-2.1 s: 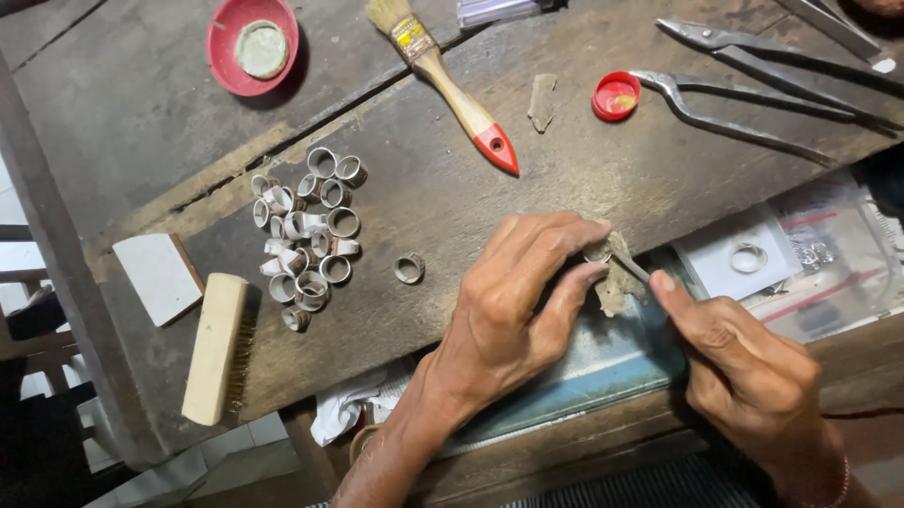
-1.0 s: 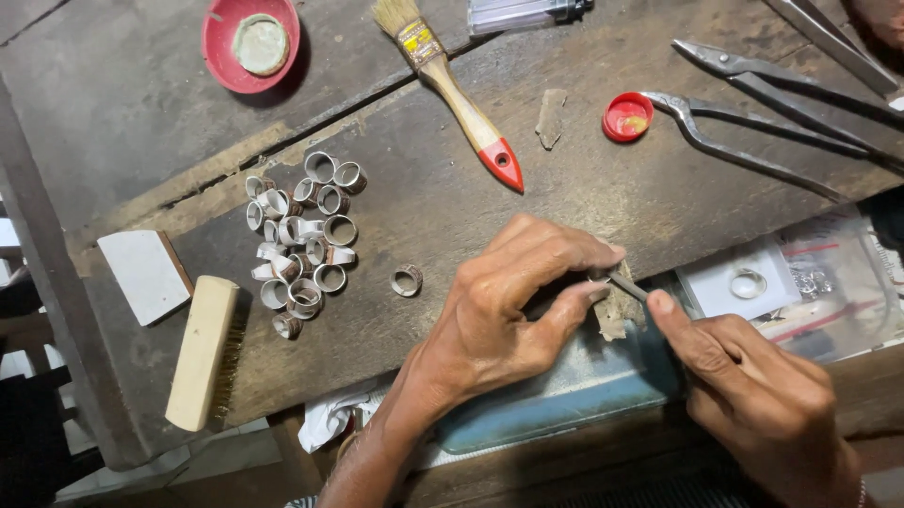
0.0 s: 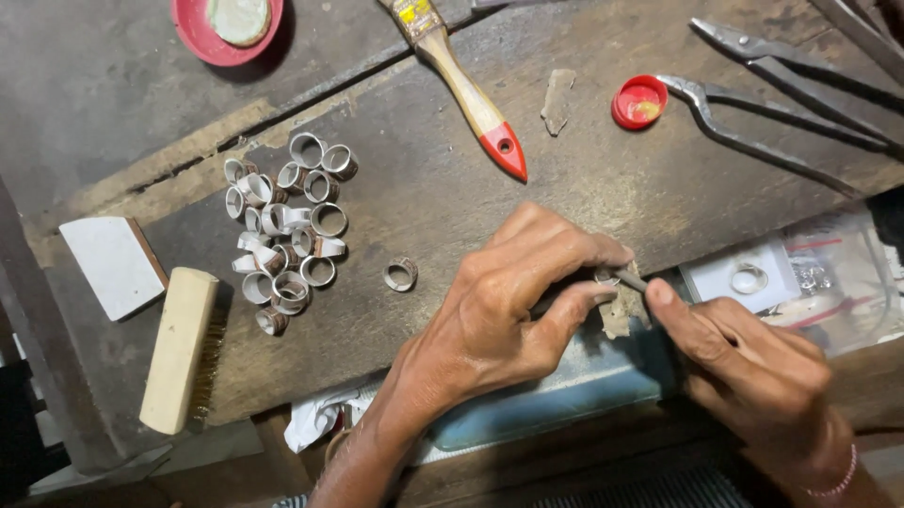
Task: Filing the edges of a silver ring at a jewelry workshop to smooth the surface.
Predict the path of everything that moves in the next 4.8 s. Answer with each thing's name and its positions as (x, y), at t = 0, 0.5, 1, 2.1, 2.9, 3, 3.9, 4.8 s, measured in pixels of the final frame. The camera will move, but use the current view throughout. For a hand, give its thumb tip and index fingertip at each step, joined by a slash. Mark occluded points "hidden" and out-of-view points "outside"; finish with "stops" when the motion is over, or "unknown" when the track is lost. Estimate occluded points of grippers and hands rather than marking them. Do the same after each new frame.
silver ring: (606, 275) (608, 282) (605, 280) (612, 282) (610, 281) (610, 287) (610, 282) (623, 285)
small metal hand file: (634, 282) (638, 284) (637, 285) (640, 281) (639, 284) (641, 299) (638, 285) (663, 288)
left hand: (601, 282)/(621, 263) (608, 285)/(623, 269) (607, 283)/(622, 270) (608, 287)/(623, 273) (608, 286)/(621, 272) (608, 288)/(623, 275) (604, 287)/(623, 272) (630, 309)/(630, 269)
right hand: (692, 322)/(663, 294) (696, 317)/(663, 292) (691, 320)/(663, 292) (690, 323)/(666, 291) (692, 328)/(664, 296) (688, 333)/(667, 301) (682, 330)/(666, 295) (704, 331)/(698, 299)

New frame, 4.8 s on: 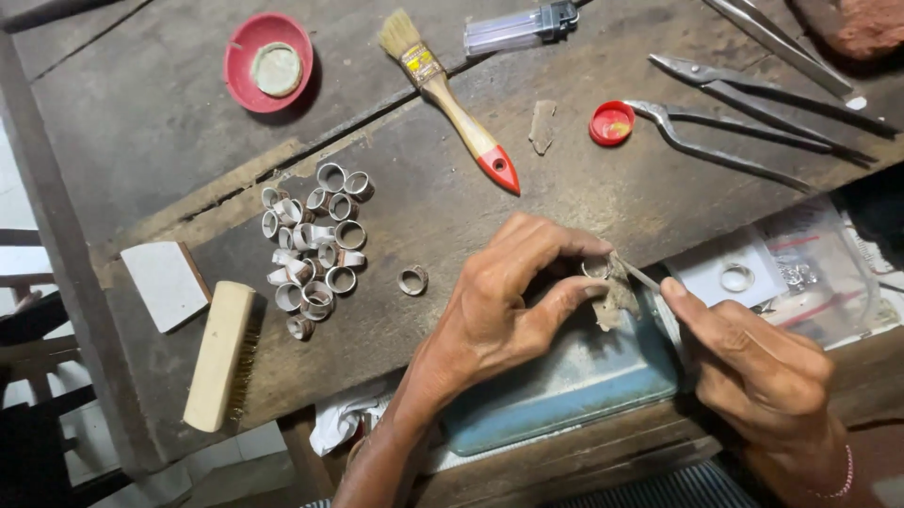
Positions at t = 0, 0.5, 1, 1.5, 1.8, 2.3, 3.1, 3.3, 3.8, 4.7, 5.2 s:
silver ring: (596, 268) (574, 279) (549, 309) (527, 318) (475, 328) (473, 325) (470, 319) (467, 317) (470, 315) (468, 314) (466, 322)
small metal hand file: (643, 278) (633, 274) (631, 268) (633, 274) (632, 271) (539, 314) (519, 329) (524, 330) (527, 330) (521, 320) (524, 317)
left hand: (603, 287)/(602, 255) (582, 302)/(576, 258) (551, 345)/(550, 290) (545, 344)/(525, 299) (484, 339)/(474, 310) (470, 336)/(470, 304) (479, 330)/(455, 289) (474, 327)/(456, 291) (473, 327)/(455, 292) (472, 322)/(454, 293) (470, 332)/(460, 295)
right hand: (684, 315)/(672, 284) (682, 315)/(659, 285) (681, 304)/(654, 276) (680, 313)/(659, 272) (666, 315)/(657, 275) (603, 368)/(558, 341) (590, 378)/(544, 343) (601, 373)/(543, 341) (605, 374)/(548, 341) (599, 366)/(545, 337) (606, 361)/(544, 336)

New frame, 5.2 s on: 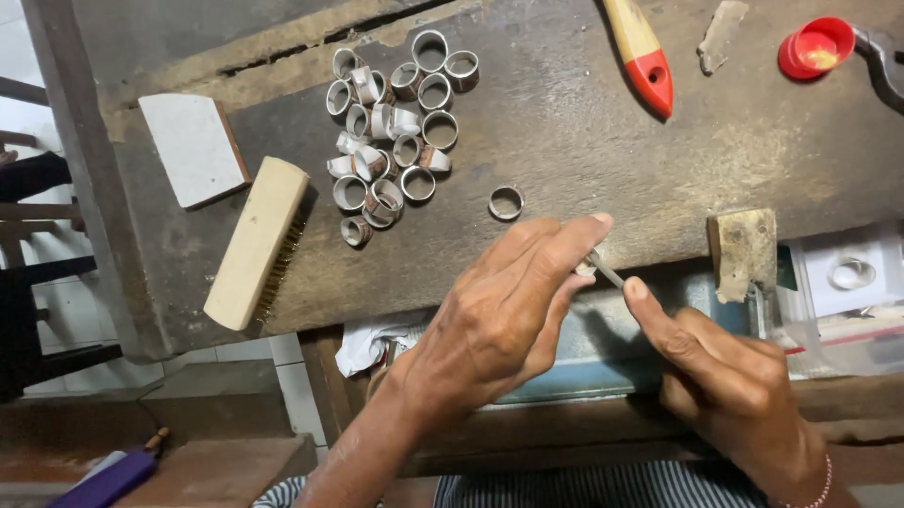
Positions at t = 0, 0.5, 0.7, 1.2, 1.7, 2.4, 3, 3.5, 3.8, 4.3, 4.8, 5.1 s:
small metal hand file: (610, 274) (616, 275) (620, 281) (622, 281) (621, 279) (619, 279) (618, 277) (613, 280) (612, 275) (628, 262) (622, 267) (626, 269)
left hand: (580, 277)/(596, 228) (571, 271)/(595, 228) (568, 268)/(595, 230) (565, 267)/(597, 230) (556, 262)/(595, 227) (561, 266)/(595, 227) (554, 258)/(595, 227) (550, 263)/(592, 232) (559, 270)/(590, 230) (589, 277)/(587, 214) (602, 284)/(594, 228) (604, 284)/(601, 233)
right hand: (697, 339)/(638, 299) (682, 336)/(640, 293) (679, 335)/(642, 298) (678, 333)/(639, 293) (685, 328)/(640, 291) (676, 326)/(640, 291) (666, 325)/(638, 288) (660, 331)/(632, 290) (654, 337)/(633, 291) (676, 317)/(659, 280) (688, 314)/(658, 282) (680, 326)/(661, 281)

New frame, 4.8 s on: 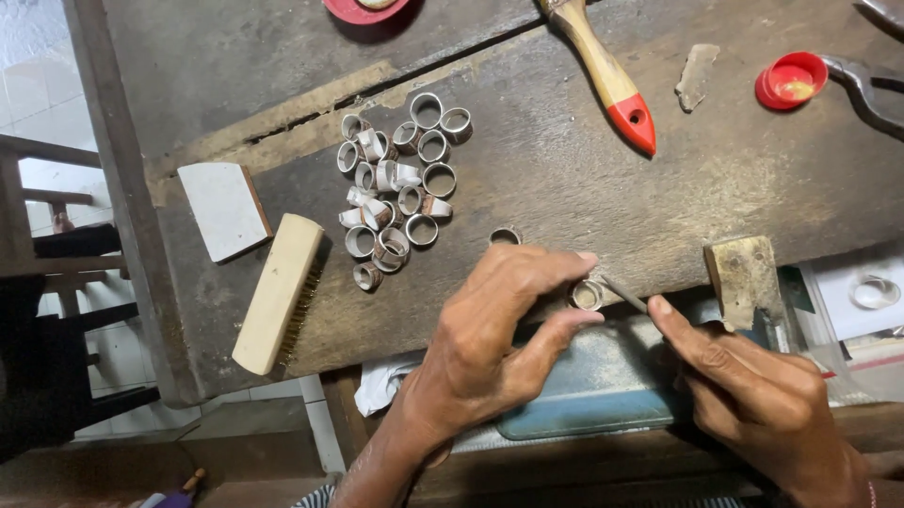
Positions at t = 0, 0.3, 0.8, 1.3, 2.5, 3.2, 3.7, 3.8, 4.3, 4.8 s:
small metal hand file: (629, 296) (631, 299) (618, 318) (613, 310) (621, 318) (623, 315) (622, 316) (624, 316) (624, 309) (630, 315)
left hand: (598, 318)/(585, 266) (600, 319)/(592, 270) (595, 317)/(593, 267) (584, 309)/(585, 266) (579, 305)/(581, 269) stops
right hand: (700, 342)/(664, 311) (691, 355)/(666, 310) (681, 371)/(652, 332) (708, 374)/(642, 332) (739, 390)/(649, 329) (723, 371)/(648, 332) (729, 383)/(649, 331) (730, 378)/(649, 328) (718, 366)/(651, 324) (717, 365)/(651, 325)

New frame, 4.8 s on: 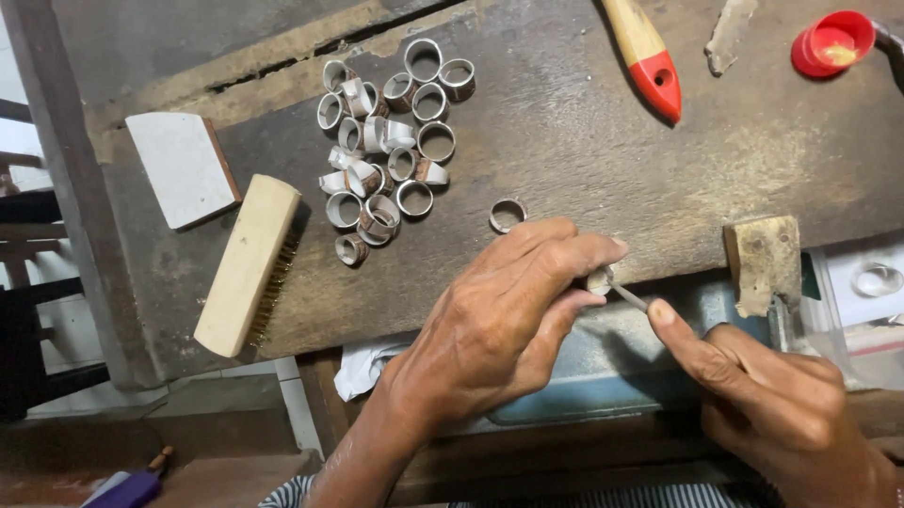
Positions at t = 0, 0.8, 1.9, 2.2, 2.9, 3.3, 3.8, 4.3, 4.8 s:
small metal hand file: (633, 298) (630, 297) (627, 296) (657, 284) (625, 288) (628, 292) (623, 291) (622, 287) (624, 308)
left hand: (588, 294)/(611, 250) (587, 293)/(611, 255) (585, 294)/(610, 248) (604, 306)/(610, 235) (587, 291)/(610, 258) (594, 300)/(611, 260) (599, 305)/(613, 264) (600, 308)/(610, 269) (611, 312)/(620, 266)
right hand: (720, 351)/(658, 309) (728, 349)/(657, 307) (703, 344)/(657, 308) (690, 335)/(685, 298) (680, 342)/(641, 299) (699, 343)/(652, 303) (692, 352)/(650, 313) (674, 358)/(647, 318) (671, 352)/(649, 308)

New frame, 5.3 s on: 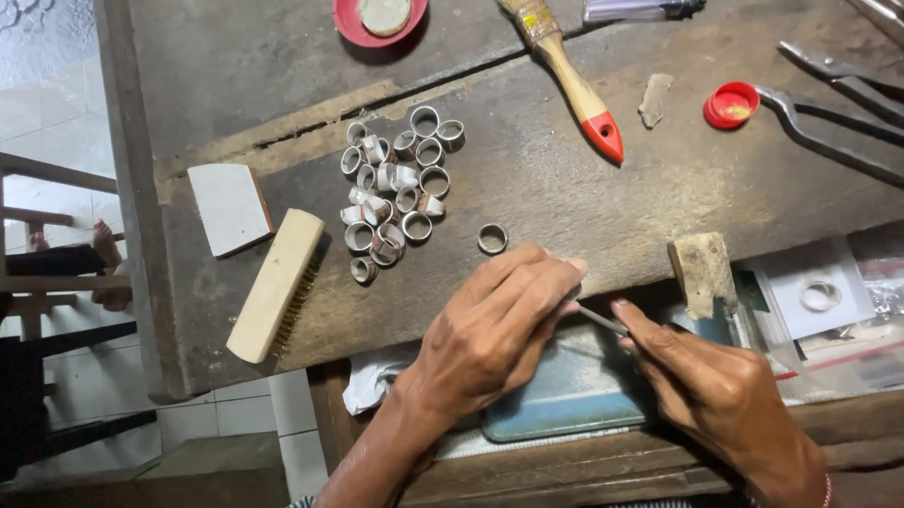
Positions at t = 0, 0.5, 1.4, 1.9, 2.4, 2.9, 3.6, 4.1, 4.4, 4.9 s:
silver ring: (573, 292) hidden hidden (560, 308) (565, 304) stops
small metal hand file: (605, 322) (612, 316) (622, 324) (627, 325) (665, 322) (658, 328) (630, 310) stops
left hand: (567, 306)/(577, 274) (536, 304)/(569, 280) (547, 331)/(570, 300) (572, 332)/(555, 288) (575, 328)/(566, 283) (567, 317)/(570, 289) (576, 330)/(569, 293) (570, 326)/(570, 285) (576, 333)/(571, 287) (577, 331)/(568, 286)
right hand: (633, 355)/(621, 313) (637, 349)/(624, 310) (638, 346)/(624, 318) (660, 350)/(646, 332) (695, 339)/(681, 317) (680, 345)/(669, 316) (654, 339)/(644, 310) (664, 336)/(643, 305) (664, 343)/(647, 302) (665, 350)/(648, 306)

